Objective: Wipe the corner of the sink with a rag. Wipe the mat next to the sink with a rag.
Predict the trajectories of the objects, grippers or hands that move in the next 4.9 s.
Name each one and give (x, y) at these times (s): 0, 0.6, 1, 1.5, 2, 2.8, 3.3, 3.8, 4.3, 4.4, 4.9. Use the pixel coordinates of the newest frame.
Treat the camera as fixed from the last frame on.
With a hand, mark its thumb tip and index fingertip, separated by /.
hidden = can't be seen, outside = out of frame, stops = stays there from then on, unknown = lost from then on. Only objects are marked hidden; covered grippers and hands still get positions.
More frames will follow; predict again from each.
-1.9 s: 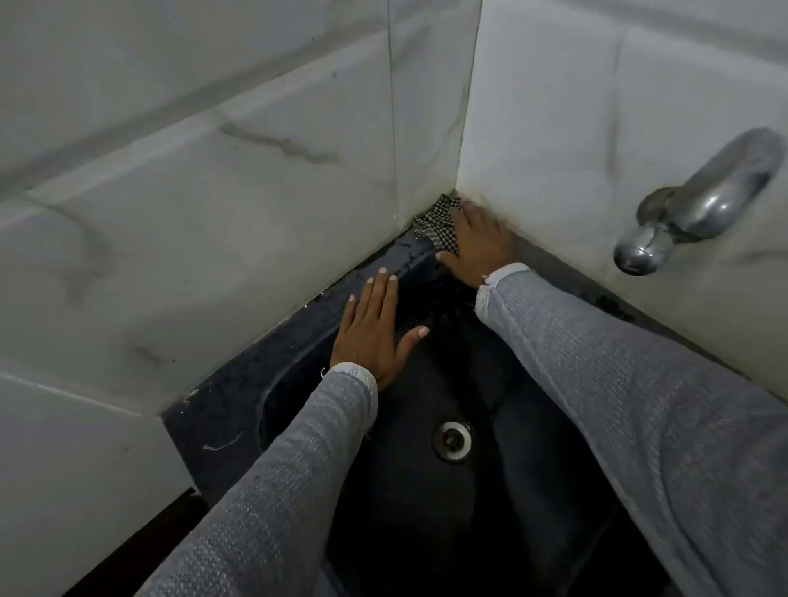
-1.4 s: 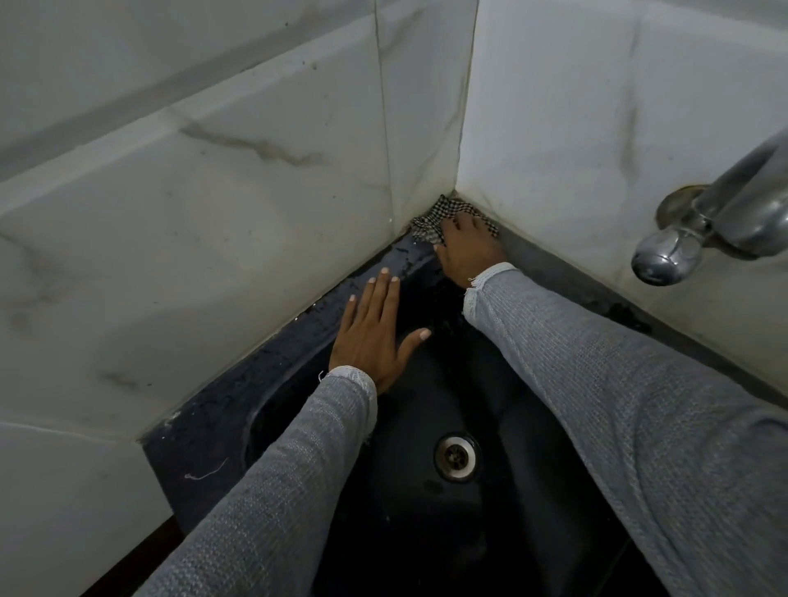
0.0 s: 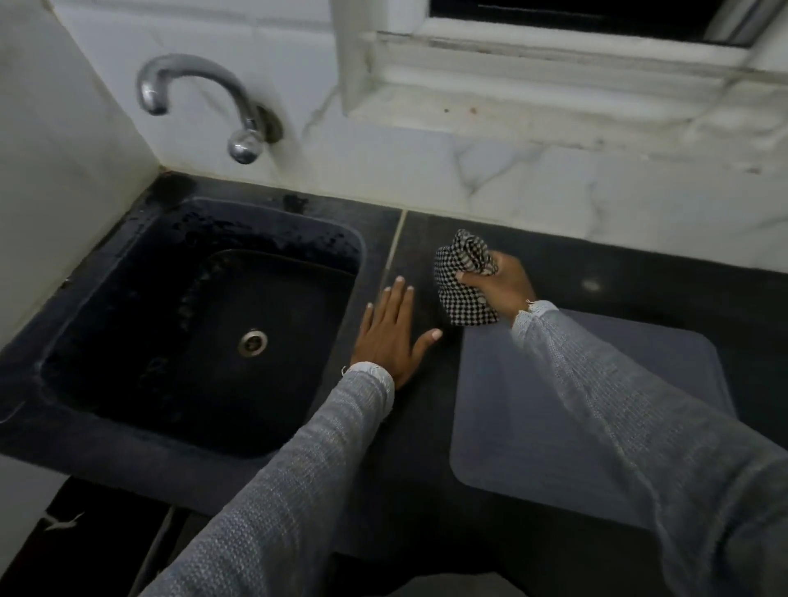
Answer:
black-and-white checkered rag: (465, 278) (698, 343) (723, 348) (664, 361) (664, 332) (661, 344) (650, 346) (623, 340) (595, 332) (611, 335) (597, 334)
left hand: (435, 328)/(409, 286) (633, 477)/(611, 390) (622, 477)/(608, 392) (619, 481)/(623, 385) stops
right hand: (456, 277)/(461, 260) (689, 341)/(693, 325) (727, 339)/(721, 344) (655, 378)/(641, 353) (667, 334)/(668, 328) (663, 364)/(642, 337) (655, 363)/(632, 338) (637, 361)/(607, 339) (605, 339)/(591, 324) (629, 359)/(599, 335) (613, 355)/(583, 334)

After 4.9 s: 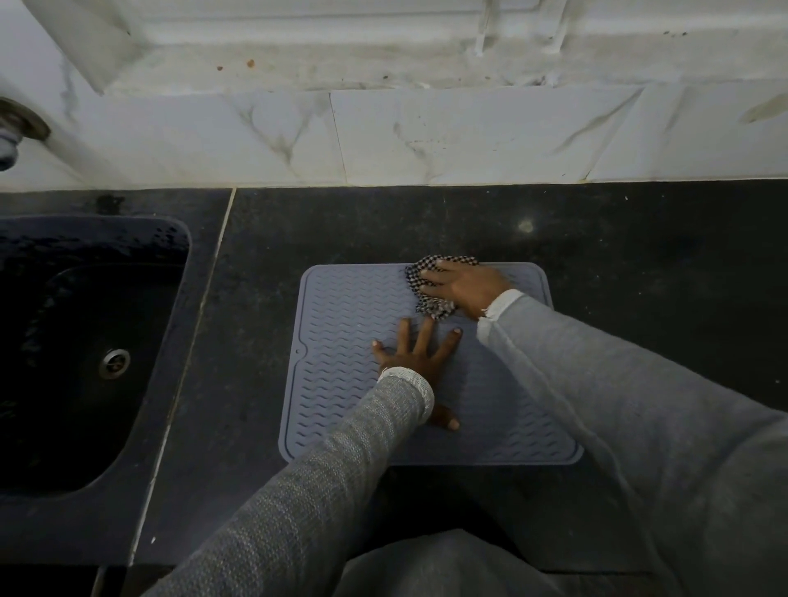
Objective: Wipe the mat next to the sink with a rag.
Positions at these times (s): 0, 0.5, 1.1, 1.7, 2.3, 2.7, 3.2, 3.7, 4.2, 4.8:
black-and-white checkered rag: (435, 283) (417, 283) (417, 284) (422, 283) (422, 287) (412, 286) (428, 280) (450, 290) (415, 282) (430, 285)
left hand: (454, 426)/(457, 328) (454, 426)/(456, 328) (454, 424)/(456, 327) (454, 425)/(456, 327) (454, 424)/(456, 328) (454, 425)/(457, 327) (454, 424)/(457, 327) (454, 426)/(455, 327) (418, 414)/(410, 321) (418, 414)/(411, 321)
right hand: (450, 302)/(424, 286) (427, 294)/(413, 278) (433, 301)/(407, 284) (434, 299)/(410, 285) (438, 302)/(412, 286) (408, 285)/(410, 280) (423, 281)/(425, 275) (461, 293)/(441, 283) (408, 283)/(411, 278) (422, 290)/(433, 282)

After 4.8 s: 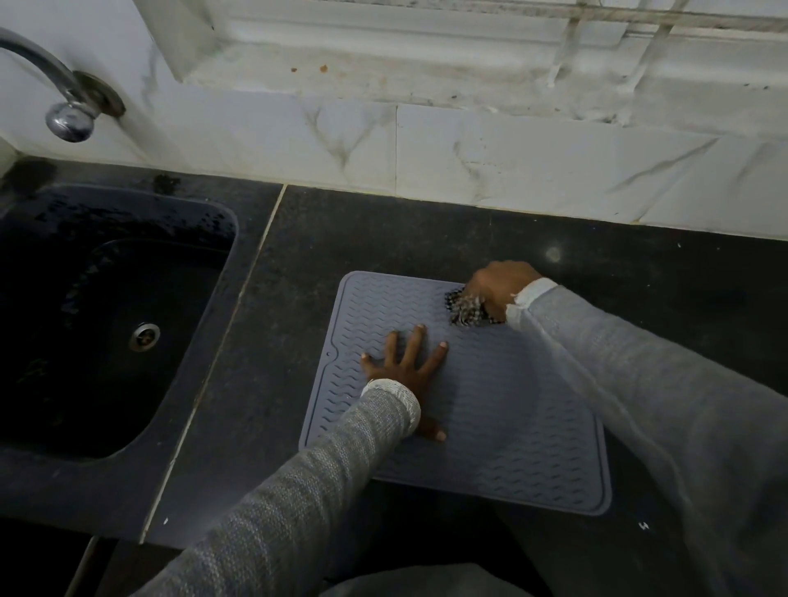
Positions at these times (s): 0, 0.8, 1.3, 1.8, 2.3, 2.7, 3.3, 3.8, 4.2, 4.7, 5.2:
black-and-white checkered rag: (469, 306) (415, 303) (409, 295) (422, 300) (434, 303) (418, 304) (411, 304) (400, 303) (351, 297) (342, 294) (351, 293)
right hand: (462, 311)/(472, 304) (414, 304)/(410, 292) (404, 293)/(399, 280) (418, 294)/(417, 288) (431, 307)/(430, 296) (427, 312)/(412, 299) (410, 309)/(407, 297) (405, 311)/(394, 297) (356, 307)/(342, 288) (360, 305)/(337, 288) (356, 288)/(353, 283)

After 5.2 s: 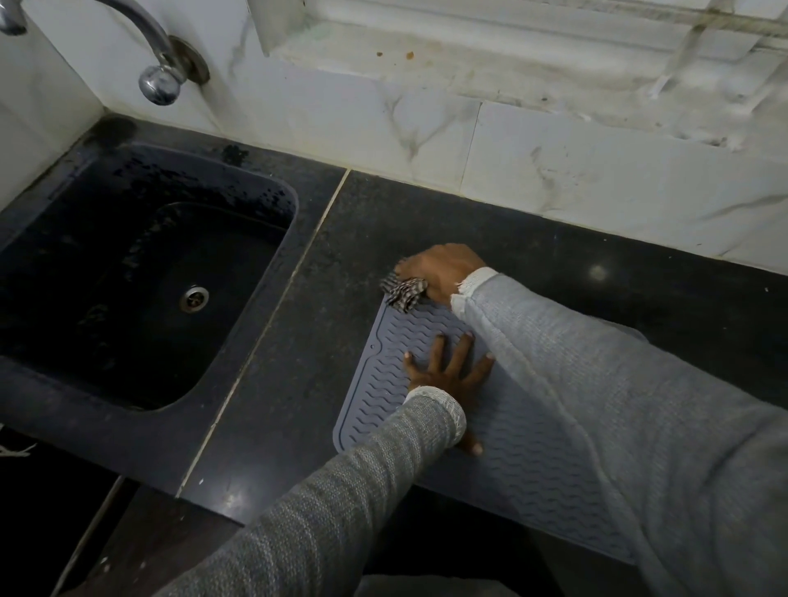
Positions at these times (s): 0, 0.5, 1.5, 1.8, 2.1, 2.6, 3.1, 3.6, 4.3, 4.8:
black-and-white checkered rag: (404, 289) (440, 304) (440, 322) (440, 327) (412, 324) (451, 323) (470, 333) (456, 334) (504, 351) (515, 357)
left hand: (476, 449)/(488, 352) (477, 448)/(488, 350) (478, 452)/(490, 369) (479, 449)/(493, 365) (477, 450)/(488, 367) stops
right hand: (411, 285)/(407, 279) (454, 317)/(433, 298) unknown

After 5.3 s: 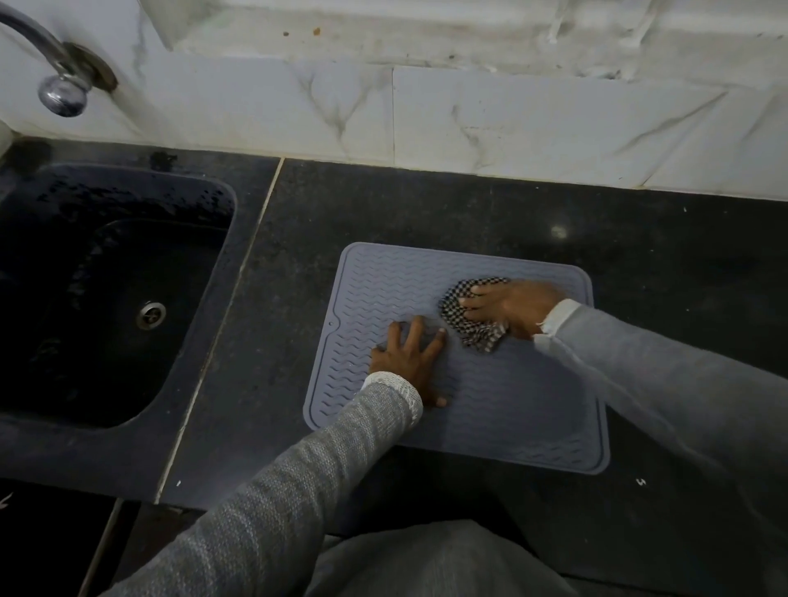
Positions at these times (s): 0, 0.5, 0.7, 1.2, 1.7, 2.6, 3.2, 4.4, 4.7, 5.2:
black-and-white checkered rag: (474, 311) (464, 311) (495, 312) (484, 298) (533, 308) (540, 323) (568, 326) (542, 339) (578, 342) (570, 352)
left hand: (442, 401)/(441, 325) (442, 401)/(441, 326) (442, 401)/(441, 324) (444, 393)/(470, 330) (448, 403)/(472, 330) (446, 383)/(468, 331) (449, 400)/(469, 332) (446, 398)/(473, 341) (447, 399)/(473, 341) (450, 393)/(474, 340)
right hand: (495, 323)/(463, 312) (486, 320)/(453, 308) (525, 320)/(484, 310) (504, 304)/(481, 286) (529, 315)/(524, 301) (554, 330)/(534, 312) (580, 337)/(563, 317) (554, 354)/(533, 331) (586, 347)/(591, 335) (583, 366)/(565, 350)

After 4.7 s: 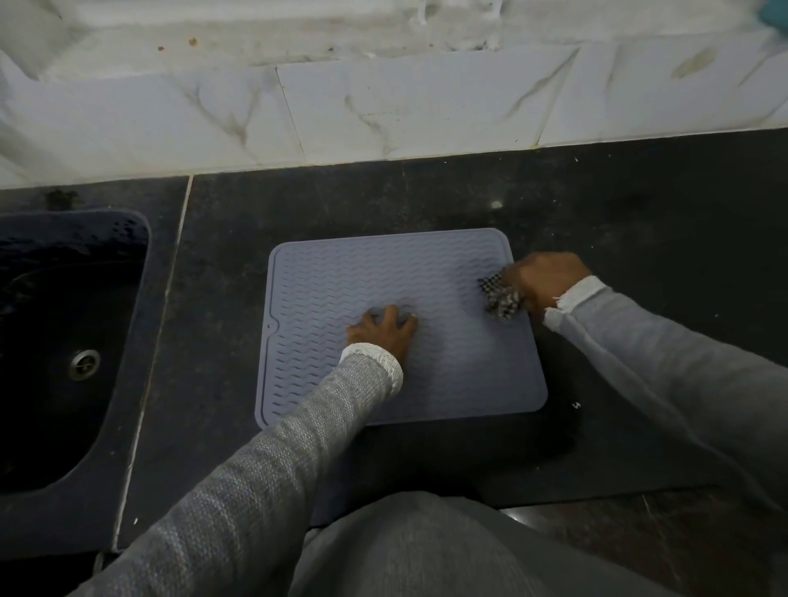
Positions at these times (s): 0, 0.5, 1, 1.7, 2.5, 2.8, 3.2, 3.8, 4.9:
black-and-white checkered rag: (501, 293) (498, 305) (480, 307) (454, 304) (440, 314) (454, 313) (393, 317) (387, 321) (379, 320)
left hand: (394, 373)/(409, 314) (395, 366)/(409, 312) (397, 366)/(409, 311) (398, 365)/(410, 313) (395, 361)/(408, 312) (392, 373)/(393, 312) (391, 376)/(368, 317) (391, 376)/(368, 324) (392, 378)/(368, 325)
right hand: (508, 296)/(512, 284) (510, 315)/(494, 304) (488, 319)/(465, 302) (461, 300)/(452, 293) (453, 324)/(430, 304) (466, 329)/(445, 307) (401, 324)/(380, 308) (396, 331)/(374, 317) (391, 329)/(373, 314)

